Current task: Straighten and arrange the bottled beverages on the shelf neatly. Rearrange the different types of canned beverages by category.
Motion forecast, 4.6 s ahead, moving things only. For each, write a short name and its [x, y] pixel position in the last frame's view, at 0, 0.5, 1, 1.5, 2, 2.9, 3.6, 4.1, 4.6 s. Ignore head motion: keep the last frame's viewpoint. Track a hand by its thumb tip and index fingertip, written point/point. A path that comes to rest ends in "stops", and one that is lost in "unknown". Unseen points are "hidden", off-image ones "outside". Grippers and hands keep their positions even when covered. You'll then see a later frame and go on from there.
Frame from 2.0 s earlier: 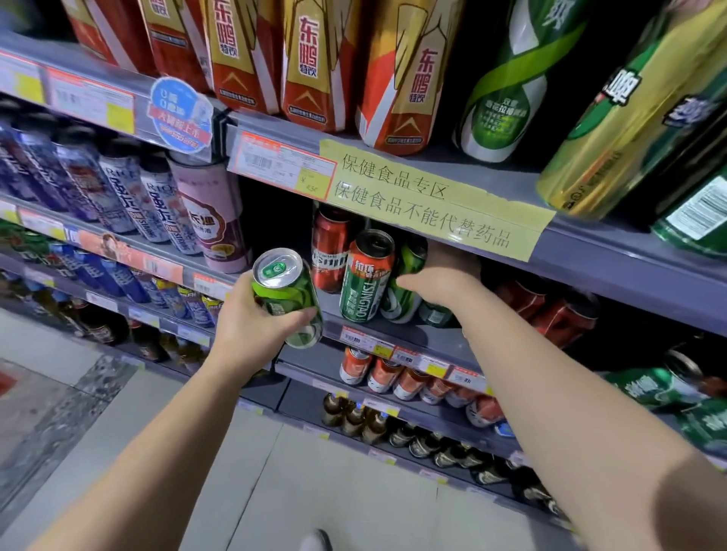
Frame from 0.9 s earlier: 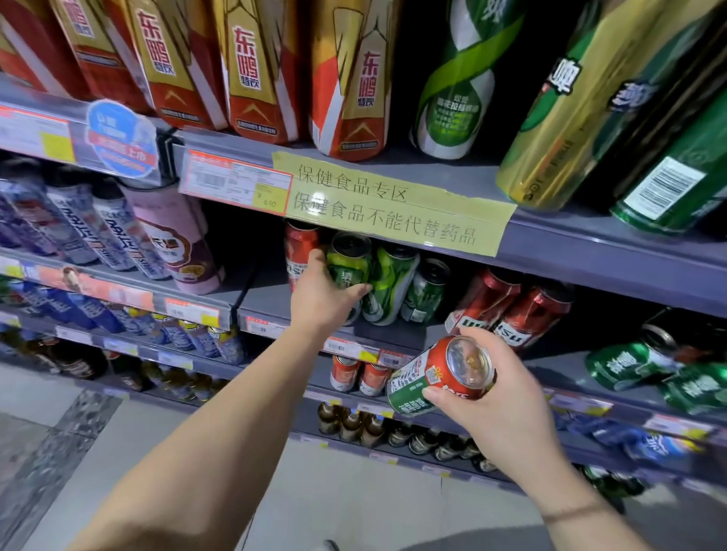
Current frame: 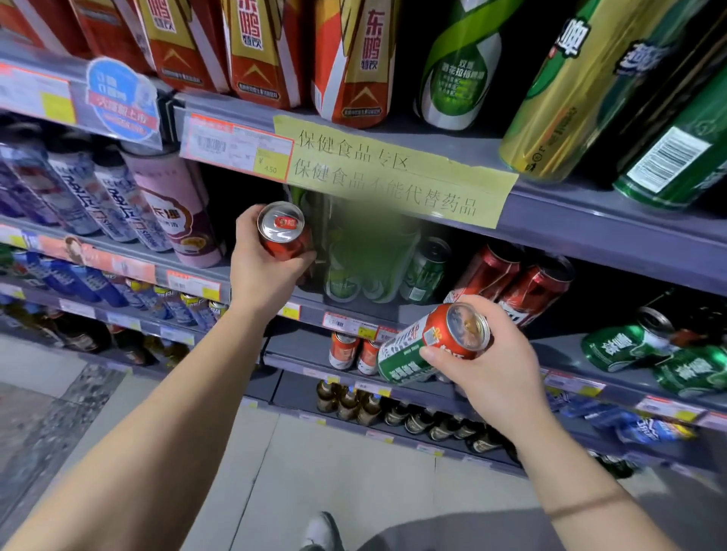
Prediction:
red-topped green Tsingtao can: [435, 342] [561, 373] outside outside outside outside outside outside outside
red Wusu beer can: [285, 239] [492, 327] [610, 314] [598, 309] [592, 326] stops
left hand: [316, 255]/[271, 211] [509, 349]/[483, 287] [629, 331]/[589, 293] [619, 319]/[584, 279] outside outside outside outside outside
right hand: [419, 357]/[451, 300] [549, 381]/[583, 329] outside outside outside outside outside outside outside

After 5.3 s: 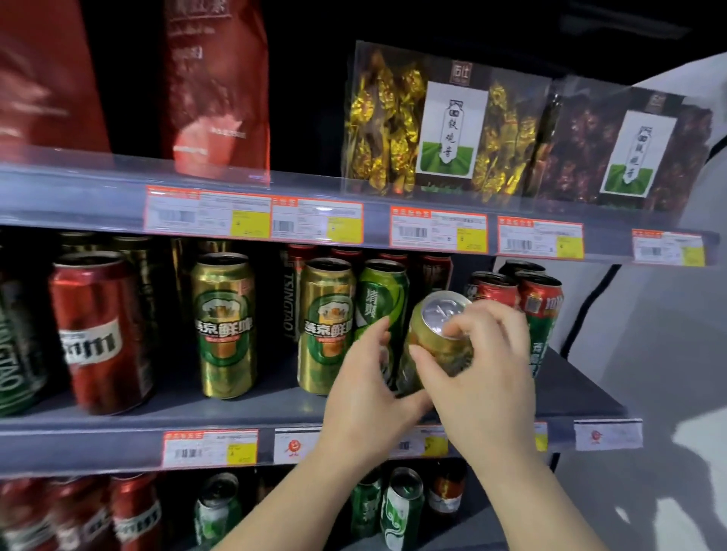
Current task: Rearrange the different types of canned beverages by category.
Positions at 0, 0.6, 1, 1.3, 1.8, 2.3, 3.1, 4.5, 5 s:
gold Yanjing beer can: [435, 339] [144, 376] [12, 403] [34, 401] [223, 325] [208, 319] [100, 290] stops
gold Yanjing beer can: [224, 325] [224, 325] [204, 307] [176, 286] stops
red Wusu beer can: [100, 333] [100, 333] [100, 333] [100, 333] [100, 323] [84, 327] outside [130, 332] [108, 340]
left hand: [443, 387]/[396, 313] [180, 421]/[149, 366] [41, 469]/[35, 391] [72, 465]/[45, 383] [115, 363]/[31, 316] [114, 375]/[68, 335] outside [145, 393]/[117, 349] [127, 400]/[105, 346]
right hand: [415, 352]/[444, 334] [227, 353]/[261, 302] [203, 338]/[232, 307] [183, 364]/[184, 314] [171, 389]/[225, 357] [175, 370]/[217, 335] outside/[48, 302] [298, 335]/[360, 319] [281, 337]/[333, 327]

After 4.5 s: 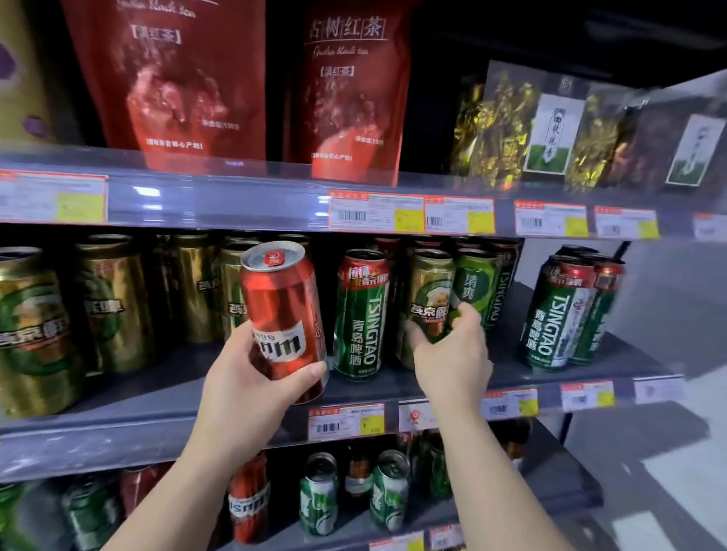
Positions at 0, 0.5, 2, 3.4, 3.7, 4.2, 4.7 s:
gold Yanjing beer can: [428, 304] [454, 294] [169, 303] stops
gold Yanjing beer can: [32, 332] [32, 332] [32, 332] [123, 324] [154, 311] [170, 323] [170, 323]
red Wusu beer can: [284, 320] [266, 327] [189, 347] [101, 427] [87, 418] outside outside
red-topped green Tsingtao can: [362, 315] [362, 315] [386, 296] [376, 314] stops
left hand: [323, 370]/[298, 333] [313, 375]/[283, 331] [255, 410]/[223, 361] [136, 345]/[96, 319] [168, 329]/[120, 301] [3, 293]/outside outside
right hand: [411, 317]/[460, 301] [415, 318]/[460, 306] [335, 343]/[359, 320] [113, 460]/[159, 392] [104, 445]/[161, 376] [21, 450]/[92, 380] [1, 481]/[74, 395]

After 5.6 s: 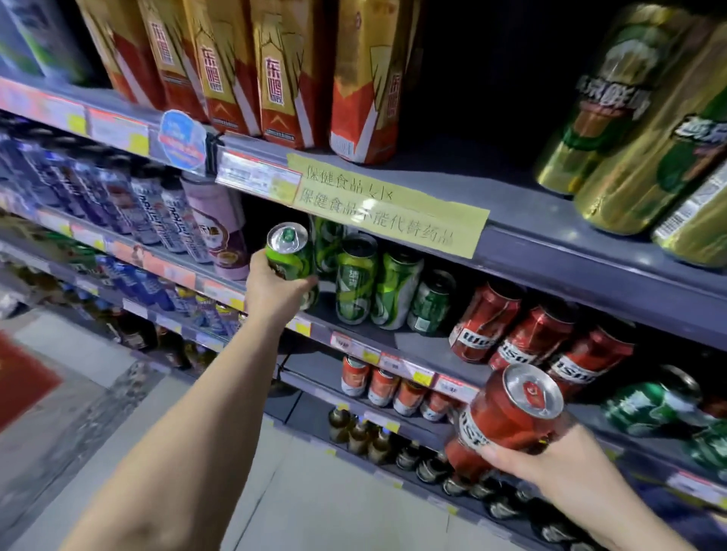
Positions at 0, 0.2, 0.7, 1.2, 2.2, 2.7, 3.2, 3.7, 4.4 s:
red Wusu beer can: [503, 420] [493, 391] [480, 351] [527, 395] [434, 295] [422, 303] stops
tall lime-green beer can: [292, 261] [312, 261] [316, 265] [316, 265] [316, 265] [316, 265] hidden hidden hidden
short green can: [432, 302] [432, 302] [432, 302] [434, 313] [341, 354] [456, 381] [677, 450] [695, 461] [648, 433]
left hand: [318, 277]/[281, 256] [332, 275]/[306, 262] [413, 325]/[405, 285] [445, 338]/[422, 324] [368, 363]/[335, 354] [497, 395]/[445, 337] outside/[693, 424] outside/[699, 419] [704, 462]/[647, 388]
right hand: [483, 458]/[487, 411] [467, 424]/[481, 389] [449, 367]/[469, 357] [496, 408]/[525, 387] [415, 300]/[444, 307] [437, 419]/[459, 371] [673, 487]/[695, 445] outside outside

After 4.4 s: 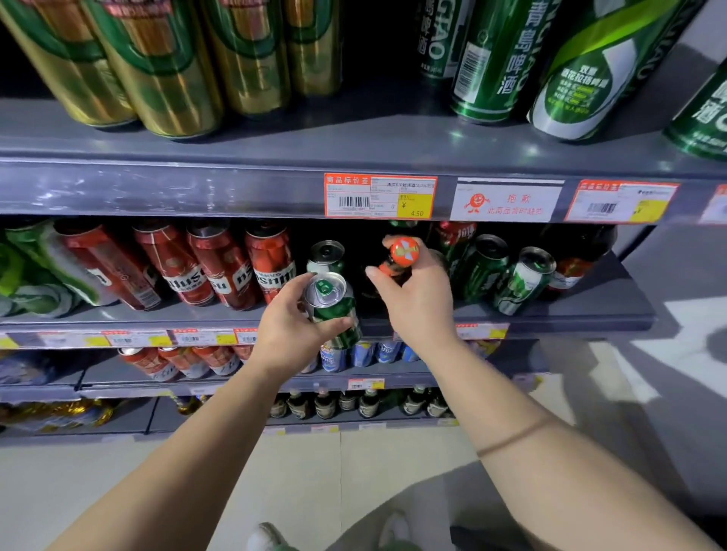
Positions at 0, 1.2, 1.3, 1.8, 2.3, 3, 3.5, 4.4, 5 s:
short green can: [332, 308] [412, 293] [420, 293] [422, 290] [424, 290] [428, 285] [410, 278] [399, 259] [399, 259]
brown beer bottle with red cap: [389, 270] [680, 269] [680, 257] [666, 273] [622, 270] [639, 268] stops
red-topped green Tsingtao can: [452, 244] [452, 244] [452, 244] [452, 244] [452, 244] [452, 244] [452, 244] [450, 237] [503, 280]
left hand: [351, 315]/[315, 269] [405, 292]/[357, 265] [419, 290]/[364, 258] [412, 291]/[363, 256] [415, 291]/[363, 253] [420, 286]/[370, 252] [409, 284]/[371, 253] [414, 320]/[429, 268] [419, 311]/[428, 255]
right hand: [370, 266]/[382, 250] [690, 245]/[706, 250] [688, 238]/[697, 243] [675, 249]/[692, 252] [644, 227]/[657, 220] [624, 282]/[637, 270] [430, 311]/[430, 258] [435, 237]/[463, 214] [485, 298]/[519, 247]

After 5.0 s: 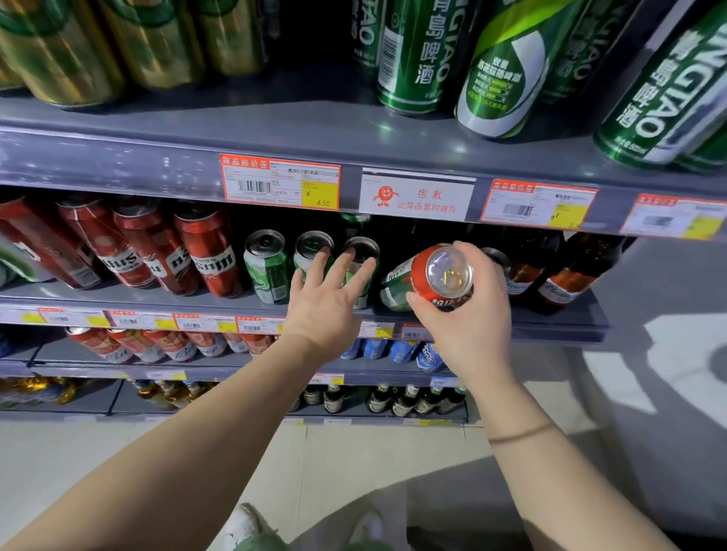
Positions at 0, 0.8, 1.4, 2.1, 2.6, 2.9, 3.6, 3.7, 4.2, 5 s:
red-topped green Tsingtao can: [707, 150] [707, 150] [707, 150] [707, 150] [707, 150] [707, 150] outside outside outside outside
red-topped green Tsingtao can: [428, 279] [544, 180] outside outside stops
tall lime-green beer can: [513, 66] [513, 66] [537, 12] [555, 113] [586, 116] [578, 147] [608, 126] [604, 123] [675, 76] [510, 112]
red-topped green Tsingtao can: [668, 91] [668, 91] [668, 91] [668, 91] [668, 91] [696, 47] outside stops
left hand: [358, 308]/[368, 250] [559, 258]/[554, 169] [445, 54]/outside [641, 161]/outside [670, 149]/[632, 47] [659, 171]/[621, 85] [704, 143]/[656, 76] [711, 134]/[645, 76] outside/[725, 26] [579, 132]/[517, 53]
right hand: [411, 296]/[449, 247] [620, 177]/[706, 33] [511, 50]/outside [479, 203]/[544, 107] outside [634, 117]/[705, 102] [709, 110]/outside [692, 104]/[721, 102] [704, 94]/outside outside

